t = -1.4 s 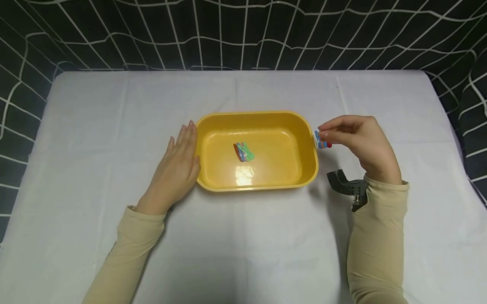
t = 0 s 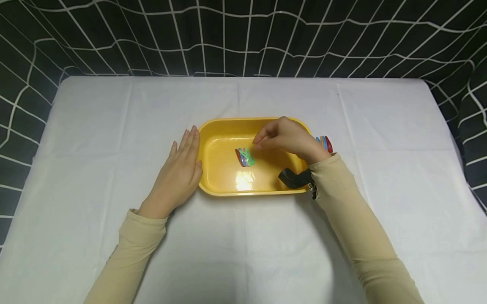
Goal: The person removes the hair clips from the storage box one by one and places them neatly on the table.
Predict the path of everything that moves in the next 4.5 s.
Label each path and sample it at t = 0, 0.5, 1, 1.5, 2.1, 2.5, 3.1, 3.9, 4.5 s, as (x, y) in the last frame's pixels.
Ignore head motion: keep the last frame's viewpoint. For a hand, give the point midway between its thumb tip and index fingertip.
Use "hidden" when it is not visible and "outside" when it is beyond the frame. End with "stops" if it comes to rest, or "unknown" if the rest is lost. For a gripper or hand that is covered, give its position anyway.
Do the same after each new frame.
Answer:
green snap hair clip: (247, 158) (247, 158) (247, 156) (248, 155) (248, 155) (250, 154) (252, 157) (260, 152) (277, 146)
right hand: (265, 147) (262, 153) (261, 157) (262, 157) (263, 157) (264, 158) (265, 158) (272, 154) (288, 149)

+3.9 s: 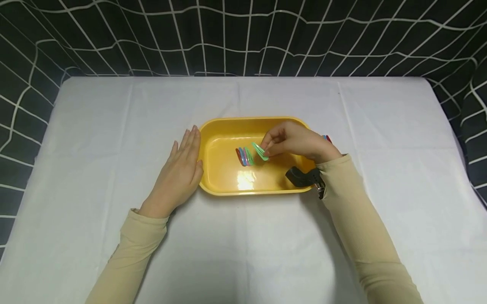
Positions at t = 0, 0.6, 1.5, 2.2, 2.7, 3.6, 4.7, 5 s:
green snap hair clip: (260, 151) (278, 146) (291, 140) (316, 133) (331, 130) (337, 137) (333, 143) (333, 143)
right hand: (273, 153) (289, 148) (300, 145) (321, 138) (335, 135) (341, 140) (337, 146) (337, 146)

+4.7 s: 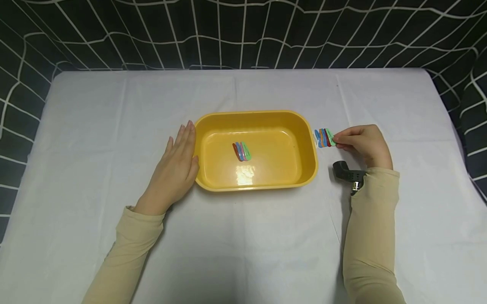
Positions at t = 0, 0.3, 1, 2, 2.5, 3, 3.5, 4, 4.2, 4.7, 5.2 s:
right hand: (335, 140) (336, 140) (339, 138) (337, 130) (334, 129) (328, 130) (324, 130) (316, 132) (313, 133) (305, 135) (296, 138)

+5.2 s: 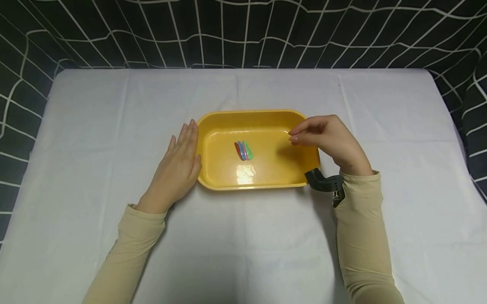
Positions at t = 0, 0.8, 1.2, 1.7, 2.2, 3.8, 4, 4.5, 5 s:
green snap hair clip: (249, 150) (249, 150) (249, 150) (249, 150) (249, 151) (250, 149) (250, 148) (254, 145) (261, 145)
right hand: (299, 138) (274, 140) (264, 141) (261, 147) (261, 151) (262, 149) (262, 147) (265, 144) (272, 145)

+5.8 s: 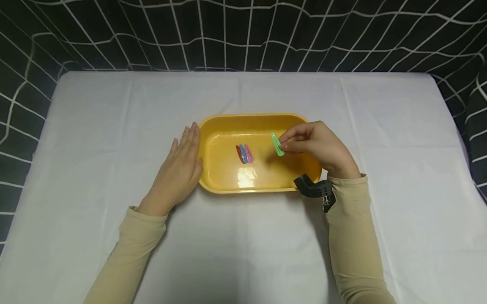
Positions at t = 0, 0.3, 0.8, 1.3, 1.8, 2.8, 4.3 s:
green snap hair clip: (278, 145) (282, 143) (287, 140) (295, 137) (302, 135) (320, 131) (339, 133)
right hand: (288, 146) (291, 145) (297, 142) (303, 139) (309, 137) (325, 133) (343, 135)

